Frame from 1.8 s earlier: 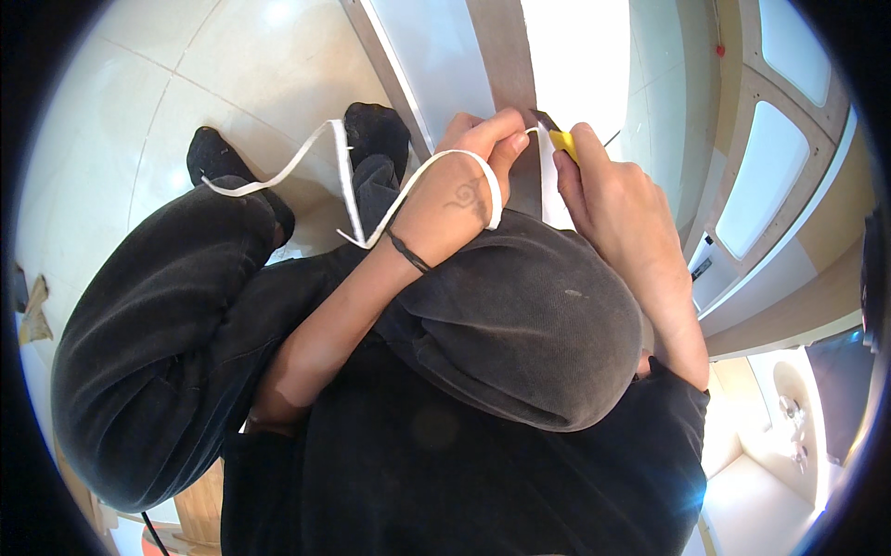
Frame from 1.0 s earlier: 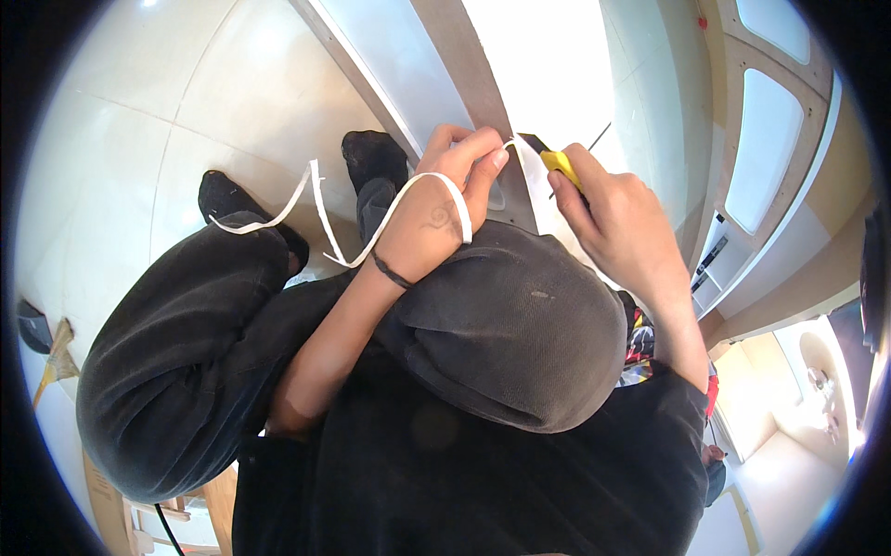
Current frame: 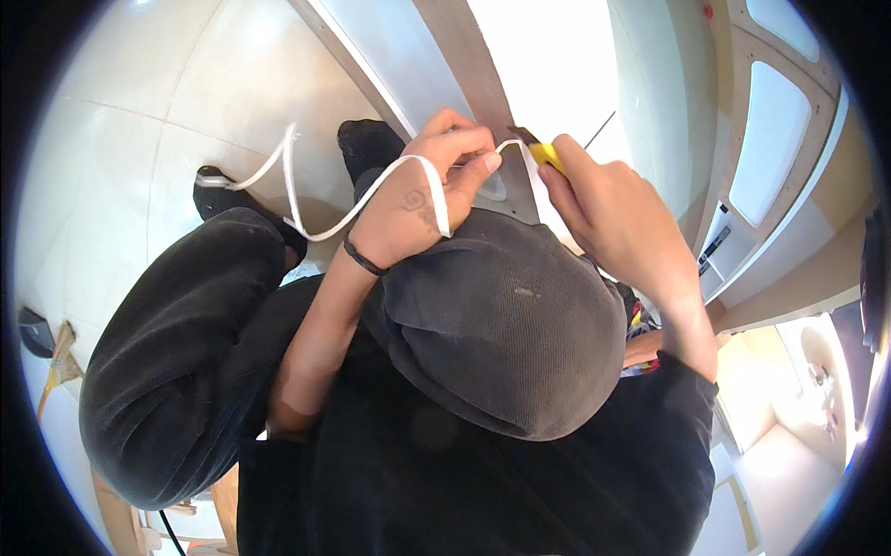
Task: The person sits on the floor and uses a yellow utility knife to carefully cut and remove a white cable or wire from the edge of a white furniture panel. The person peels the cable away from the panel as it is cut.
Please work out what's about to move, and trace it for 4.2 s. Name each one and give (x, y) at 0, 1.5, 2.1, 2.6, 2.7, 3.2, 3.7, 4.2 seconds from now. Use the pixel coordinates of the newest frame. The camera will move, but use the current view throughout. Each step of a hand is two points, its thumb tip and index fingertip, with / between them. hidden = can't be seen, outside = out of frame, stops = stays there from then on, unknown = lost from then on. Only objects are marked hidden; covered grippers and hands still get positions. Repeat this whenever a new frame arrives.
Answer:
yellow utility knife: (544, 154) (566, 172) (550, 159) (545, 154) (543, 153) (552, 162) (555, 164) (570, 166)
curly white edge strip: (306, 236) (343, 262) (348, 229) (354, 243) (343, 250) (350, 246) (353, 243) (354, 231)
left hand: (495, 159)/(489, 156) (503, 162)/(486, 148) (509, 172)/(501, 168) stops
right hand: (544, 173)/(564, 170) (561, 191)/(576, 187) (545, 177)/(561, 171) (542, 173)/(557, 165) (539, 170)/(556, 164) (548, 176)/(565, 173) (550, 180)/(570, 178) (559, 185)/(576, 181)

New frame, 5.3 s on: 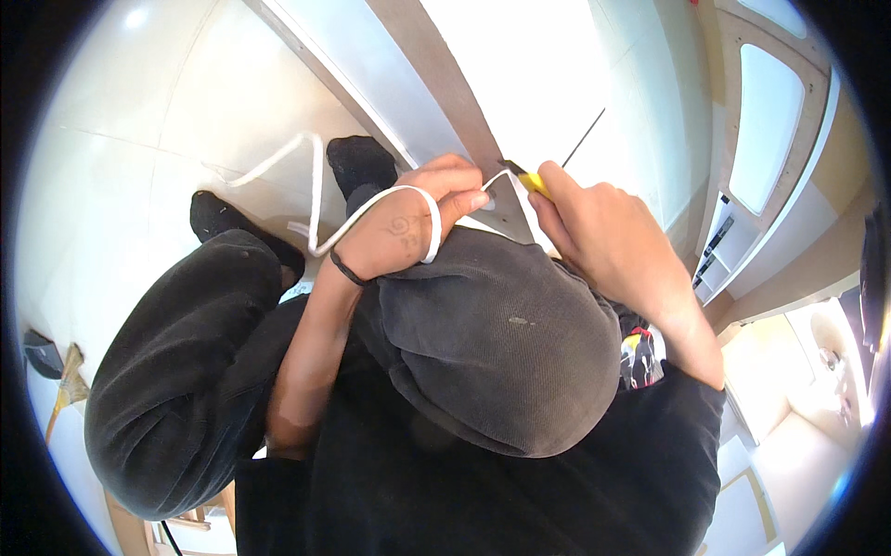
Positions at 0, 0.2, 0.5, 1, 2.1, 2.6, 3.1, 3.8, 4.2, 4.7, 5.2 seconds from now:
yellow utility knife: (533, 183) (532, 185) (542, 184) (534, 193) (533, 201) (571, 206) (533, 173) outside outside outside outside
curly white edge strip: (315, 250) (302, 261) (318, 244) (332, 275) (346, 281) (304, 119) (381, 135) outside (184, 87) (221, 129) (230, 149)
white furniture panel with wood edge: (487, 86) (487, 86) (487, 86) (487, 86) (487, 86) (487, 86) outside outside outside stops
left hand: (482, 196)/(468, 199) (479, 198)/(467, 201) (474, 200)/(458, 195) (484, 185)/(472, 194) (483, 198)/(478, 199) (433, 80)/(417, 103) outside unknown
right hand: (534, 199)/(547, 191) (529, 203)/(548, 193) (543, 200)/(555, 188) (537, 211)/(551, 199) (536, 219)/(548, 205) (519, 229)/(557, 205) (498, 191)/(534, 176) (367, 38)/(419, 20) outside (356, 11)/(386, 7) outside

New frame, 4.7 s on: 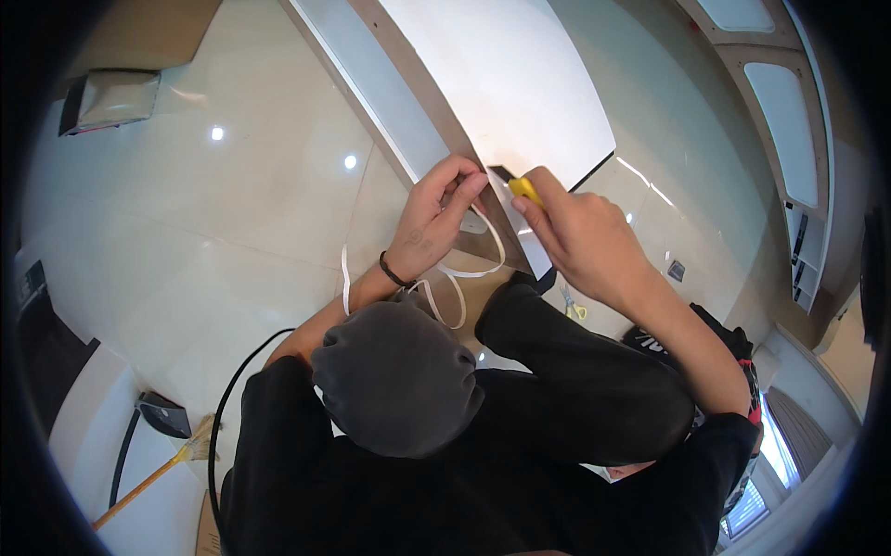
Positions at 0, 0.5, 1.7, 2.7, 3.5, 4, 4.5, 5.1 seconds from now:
yellow utility knife: (523, 190) (516, 176) (515, 167) (525, 184) (534, 170) (525, 184) (533, 191) (511, 183)
curly white edge strip: (445, 272) (452, 284) (455, 280) (452, 292) (464, 276) (465, 276) (467, 283) (471, 295)
left hand: (481, 181)/(480, 183) (480, 184)/(487, 184) (488, 187)/(495, 193) (491, 200)/(496, 203) (492, 190)/(482, 163) (490, 192)/(486, 184) (496, 198)/(485, 198) (497, 206)/(489, 202)
right hand: (526, 206)/(537, 198) (517, 194)/(531, 181) (512, 181)/(534, 176) (523, 199)/(540, 190) (531, 184)/(545, 178) (525, 201)/(537, 191) (532, 209)/(544, 194) (514, 201)/(522, 185)

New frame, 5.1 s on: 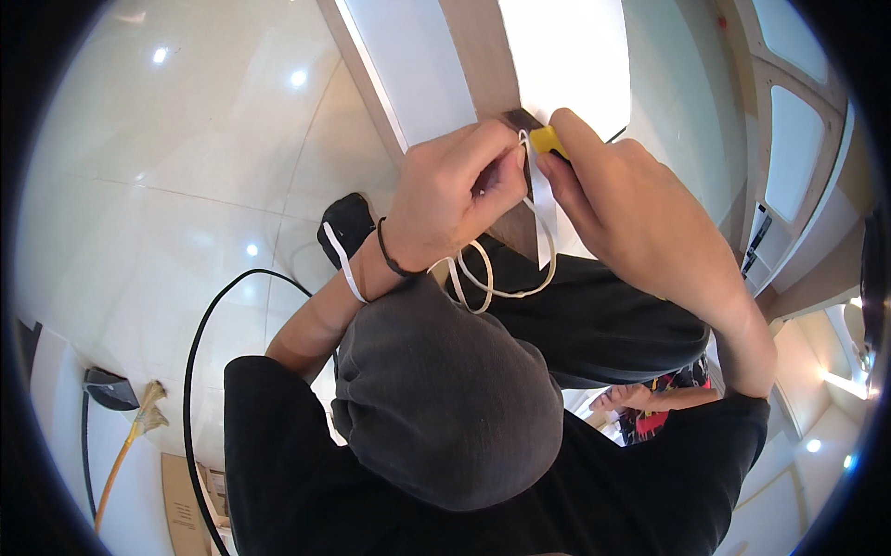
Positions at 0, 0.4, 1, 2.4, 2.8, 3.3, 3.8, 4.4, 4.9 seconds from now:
yellow utility knife: (547, 142) (590, 168) (549, 167) (585, 155) (569, 170) (555, 158) (553, 165) (561, 189) (569, 195)
curly white edge strip: (469, 275) (457, 268) (459, 272) (468, 260) (461, 263) (452, 276) (444, 288) (473, 275) (473, 282)
left hand: (515, 163)/(508, 157) (518, 143)/(507, 128) (497, 154)/(497, 148) (508, 169)/(505, 155) (502, 172)/(501, 162) (493, 183)/(493, 185) (482, 199)/(489, 193) (503, 188)/(496, 183) (504, 192)/(494, 193)
right hand: (548, 167)/(561, 148) (583, 191)/(597, 177) (552, 190)/(568, 177) (576, 180)/(591, 168) (568, 193)/(585, 183) (558, 185)/(573, 176) (554, 193)/(566, 179) (561, 212)/(575, 201) (568, 217)/(581, 210)

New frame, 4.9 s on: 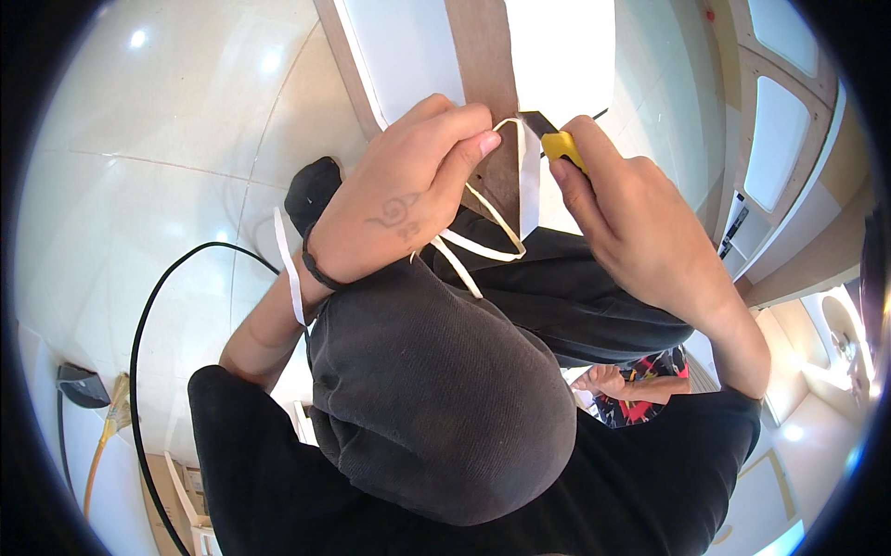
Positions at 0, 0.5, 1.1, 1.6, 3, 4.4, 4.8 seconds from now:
yellow utility knife: (561, 147) (554, 151) (556, 154) (555, 161) (522, 94) (520, 101) (526, 90)
curly white edge strip: (454, 240) (441, 248) (440, 251) (426, 251) (327, 287) (319, 292) (311, 300)
left hand: (490, 140)/(478, 144) (480, 140)/(470, 148) (467, 148)/(467, 148) (458, 160)/(462, 154) (438, 59)/(433, 59) (444, 96)/(427, 98) (454, 97)/(448, 97)
right hand: (560, 169)/(573, 164) (551, 174)/(564, 162) (555, 180)/(563, 164) (552, 184)/(565, 169) (521, 119)/(534, 118) (516, 127)/(528, 118) (525, 119)/(534, 105)

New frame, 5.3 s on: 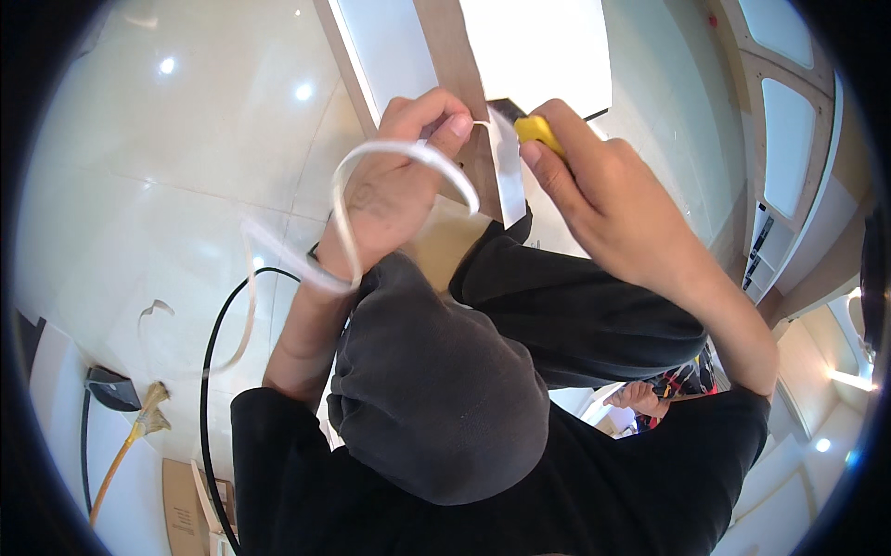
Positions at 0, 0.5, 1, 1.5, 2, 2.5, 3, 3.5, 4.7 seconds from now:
yellow utility knife: (535, 132) (552, 144) (534, 125) (511, 141) (535, 136) (527, 148) (521, 145) (510, 135) (536, 151)
curly white edge strip: (341, 285) (316, 243) (465, 328) (449, 244) (458, 283) (478, 273) (484, 264) (487, 264) (496, 278)
white furniture panel with wood edge: (498, 58) (498, 58) (498, 58) (498, 58) (490, 50) (486, 59) (489, 63) (492, 69) (499, 81)
left hand: (466, 123)/(461, 126) (482, 122)/(456, 132) (446, 140)/(464, 122) (459, 146)/(451, 151) (487, 228)/(456, 178) (484, 230)/(456, 168) (486, 225)/(456, 164) (487, 225)/(458, 167) (498, 218)/(460, 188)
right hand: (531, 154)/(542, 141) (549, 164)/(555, 151) (536, 151)/(550, 136) (515, 163)/(527, 154) (537, 163)/(545, 147) (525, 172)/(537, 163) (519, 171)/(529, 160) (507, 161)/(507, 139) (534, 170)/(544, 160)

